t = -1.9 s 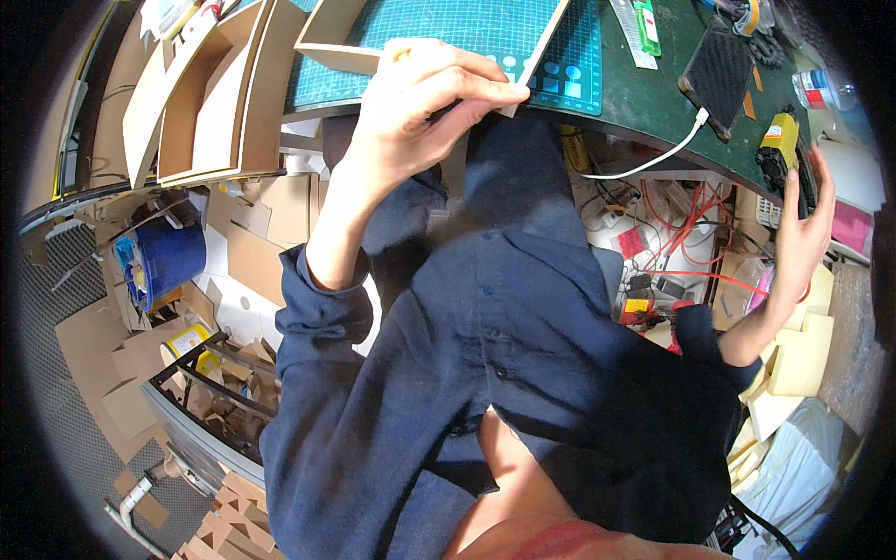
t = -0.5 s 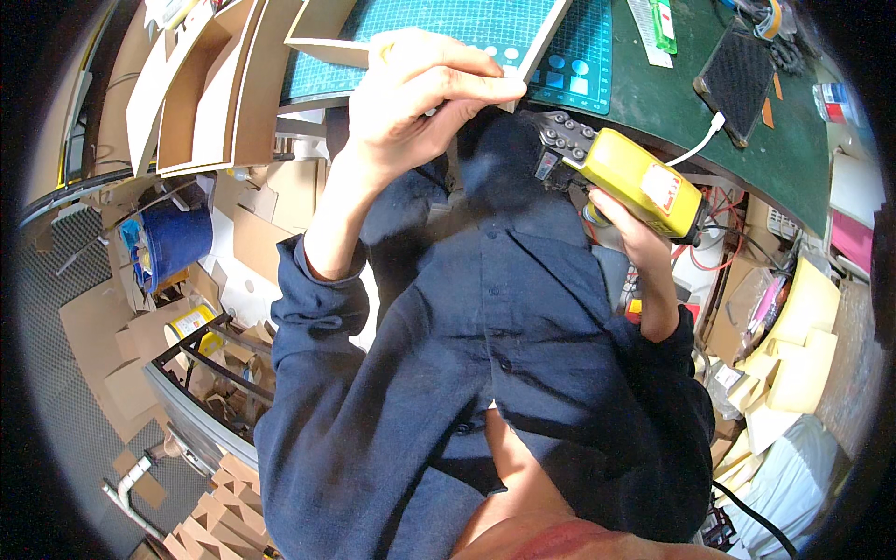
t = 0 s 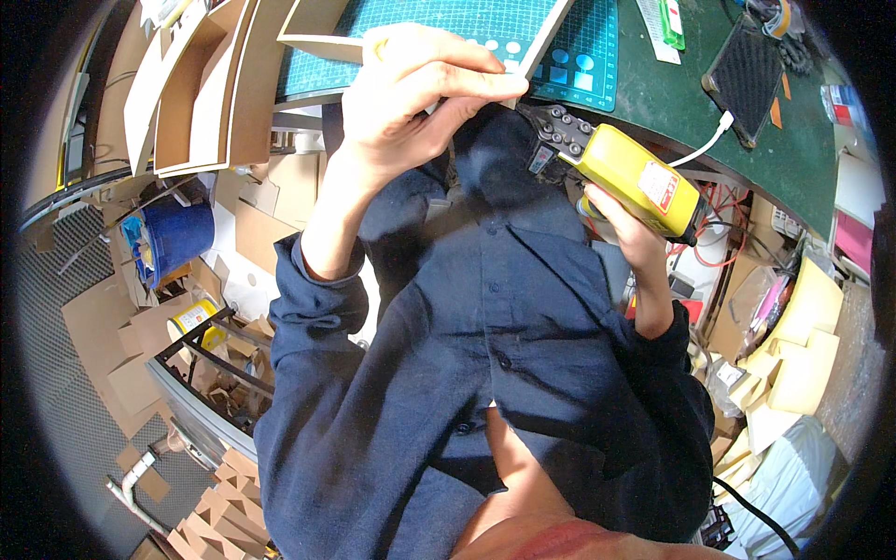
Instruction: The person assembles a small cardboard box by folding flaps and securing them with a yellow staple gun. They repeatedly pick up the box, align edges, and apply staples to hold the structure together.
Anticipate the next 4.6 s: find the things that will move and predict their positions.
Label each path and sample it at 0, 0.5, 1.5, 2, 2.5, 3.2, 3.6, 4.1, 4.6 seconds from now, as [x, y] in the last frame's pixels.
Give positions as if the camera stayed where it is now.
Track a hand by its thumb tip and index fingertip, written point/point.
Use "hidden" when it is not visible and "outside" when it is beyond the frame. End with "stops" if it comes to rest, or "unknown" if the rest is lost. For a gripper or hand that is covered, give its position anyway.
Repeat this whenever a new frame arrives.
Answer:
yellow staple gun: [633, 179] [630, 180] [630, 178] [637, 176] [638, 176] [643, 174] [644, 172] [785, 294] [830, 187]
three-sided cardboard box frame: [340, 48] [339, 48] [343, 48] [341, 49] [343, 49] [340, 51] [340, 50] [391, 74] [391, 102]
left hand: [479, 90]/[505, 81] [481, 93]/[503, 82] [484, 90]/[503, 81] [485, 88]/[504, 79] [486, 87]/[506, 78] [478, 83]/[504, 74] [477, 82]/[503, 71] [453, 106]/outside [390, 98]/[375, 45]
right hand: [580, 199]/[582, 165] [578, 198]/[583, 162] [577, 198]/[583, 162] [581, 196]/[586, 157] [579, 196]/[586, 155] [583, 191]/[587, 152] [587, 183]/[594, 150] [740, 295]/[756, 267] [832, 224]/[844, 190]

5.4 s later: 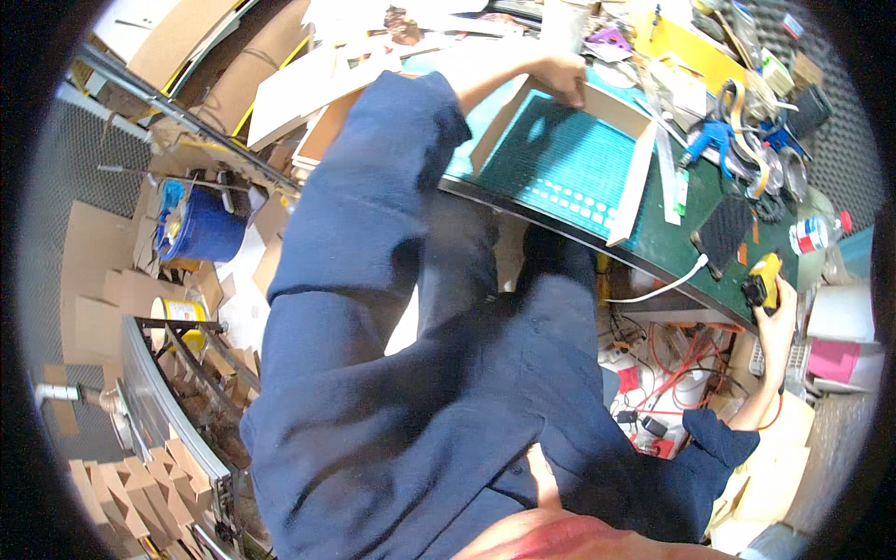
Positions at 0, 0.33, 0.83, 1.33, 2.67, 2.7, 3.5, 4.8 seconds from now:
three-sided cardboard box frame: [595, 102] [599, 101] [599, 101] [640, 173] [621, 196] [619, 196] [614, 193] [612, 193]
cardboard side strip: hidden hidden [382, 51] [571, 211] [501, 158] stops
left hand: [570, 103]/[567, 95] [489, 57]/[500, 30] [388, 72]/[390, 37] [568, 218]/[580, 197] [573, 233]/[590, 229] [573, 231]/[589, 228] [567, 223]/[588, 222] [569, 223]/[592, 222]
right hand: [762, 307]/[779, 276] [771, 322]/[788, 291] [669, 235]/[662, 200] [634, 214]/[625, 203] [573, 248]/[591, 239] [571, 247]/[588, 240] [568, 244]/[578, 241] [748, 295]/[758, 280]

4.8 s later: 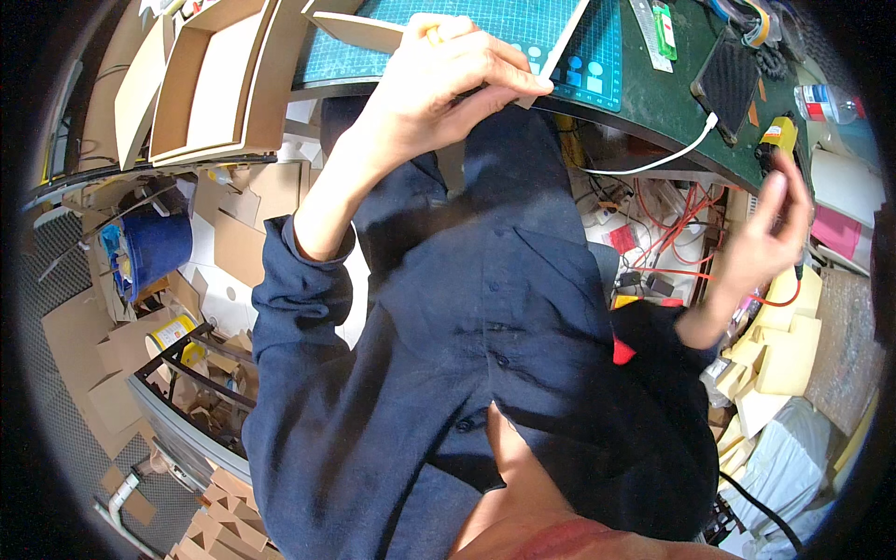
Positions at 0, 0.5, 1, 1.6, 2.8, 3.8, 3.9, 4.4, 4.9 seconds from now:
yellow staple gun: [780, 143] [777, 165] [692, 220] [632, 173] [628, 174] [636, 176] stops
right hand: [774, 173]/[783, 155] [779, 200]/[797, 160] [639, 235]/[667, 189] [583, 187]/[601, 154] [575, 184]/[589, 153] [579, 193]/[591, 154] stops

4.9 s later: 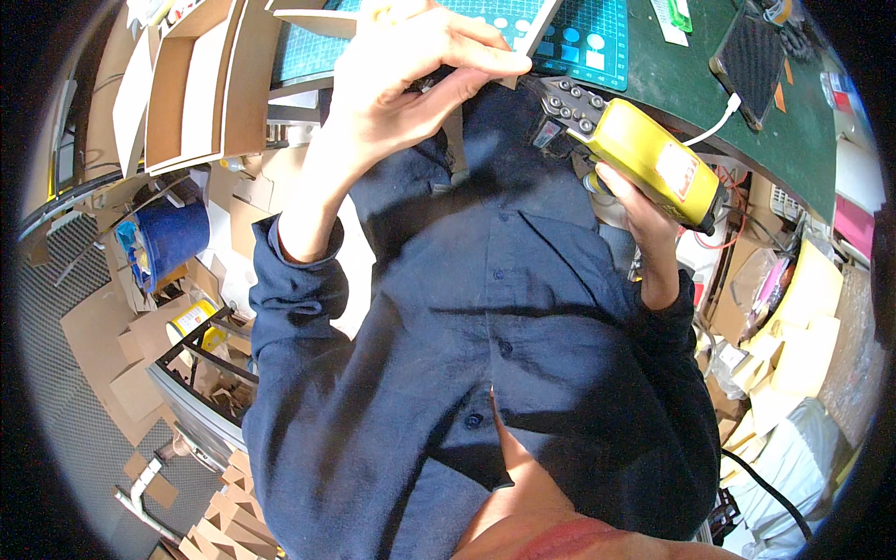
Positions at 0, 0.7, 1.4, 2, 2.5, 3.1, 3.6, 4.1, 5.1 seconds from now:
yellow staple gun: [648, 158] [654, 159] [693, 181] [828, 191] [803, 143] [797, 139] [806, 156] stops
three-sided cardboard box frame: [542, 24] [544, 25] [556, 11] outside outside outside outside outside [317, 65]
cardboard side strip: [336, 24] [336, 24] [332, 20] [418, 37] [342, 18] [383, 34] [384, 34] [447, 24] [569, 26]
left hand: [481, 66]/[511, 57] [484, 64]/[507, 59] [489, 58]/[516, 48] [416, 53]/outside [499, 64]/[510, 44] [279, 25]/outside [289, 14]/outside unknown
right hand: [585, 175]/[593, 136] [590, 175]/[606, 133] [628, 190]/[643, 155] [834, 227]/[844, 199] [811, 175]/[822, 142] [791, 174]/[811, 127] [504, 73]/[524, 24] [404, 52]/[411, 15] [520, 129]/[567, 81]

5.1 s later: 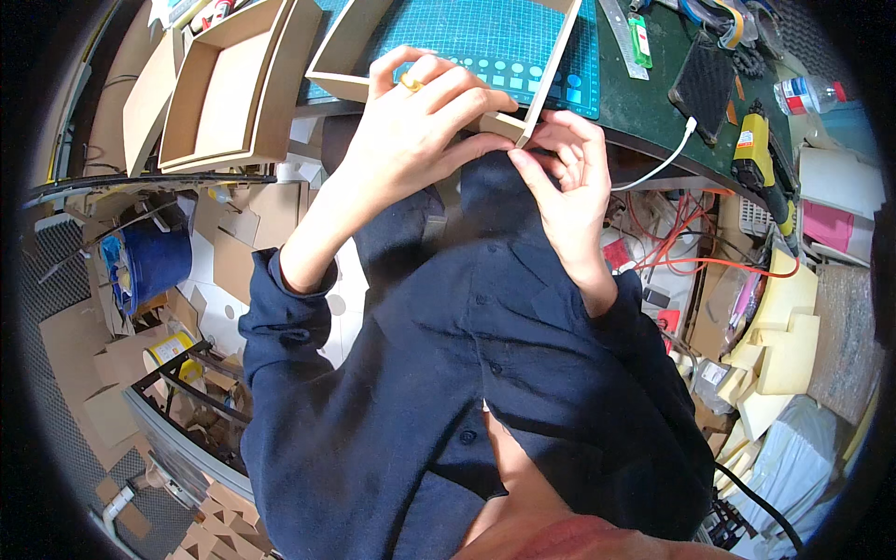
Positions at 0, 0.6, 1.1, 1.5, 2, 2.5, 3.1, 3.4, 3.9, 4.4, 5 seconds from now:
yellow staple gun: [760, 161] [760, 161] [760, 161] [760, 161] [760, 161] [760, 161] [754, 152] [793, 253] [635, 178] [614, 173] [614, 172]
three-sided cardboard box frame: [350, 85] [349, 65] [351, 57] [352, 58] [353, 58] [354, 60] [352, 56] [356, 59] stops
cardboard side strip: [552, 67] [546, 53] [541, 50] [539, 51] [540, 50] [538, 53] [537, 49] [532, 58] [532, 57] [530, 61] [528, 64]
left hand: [496, 140]/[508, 98] [506, 113]/[512, 91] [493, 105]/[516, 91] [499, 103]/[518, 92] [498, 100]/[519, 89] [499, 99]/[520, 88] [497, 97]/[514, 84] [496, 100]/[515, 89] [493, 98]/[512, 86] [492, 100]/[510, 90] [486, 98]/[506, 91]
right hand: [510, 155]/[549, 113] [504, 131]/[531, 106] [501, 124]/[517, 114] [504, 126]/[520, 115] [502, 124]/[517, 114] [547, 132]/[552, 117] [762, 182]/[771, 141] [763, 262]/[777, 228] [592, 200]/[603, 163] [573, 190]/[580, 155] [571, 193]/[579, 154]

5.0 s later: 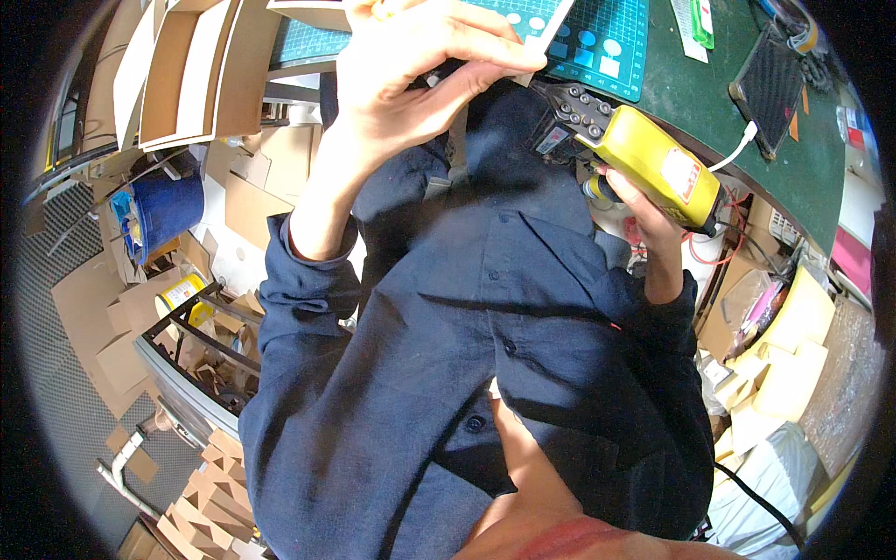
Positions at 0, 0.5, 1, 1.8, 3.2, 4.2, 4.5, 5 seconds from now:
yellow staple gun: [651, 162] [652, 161] [651, 161] [658, 162] [660, 163] [668, 162] stops

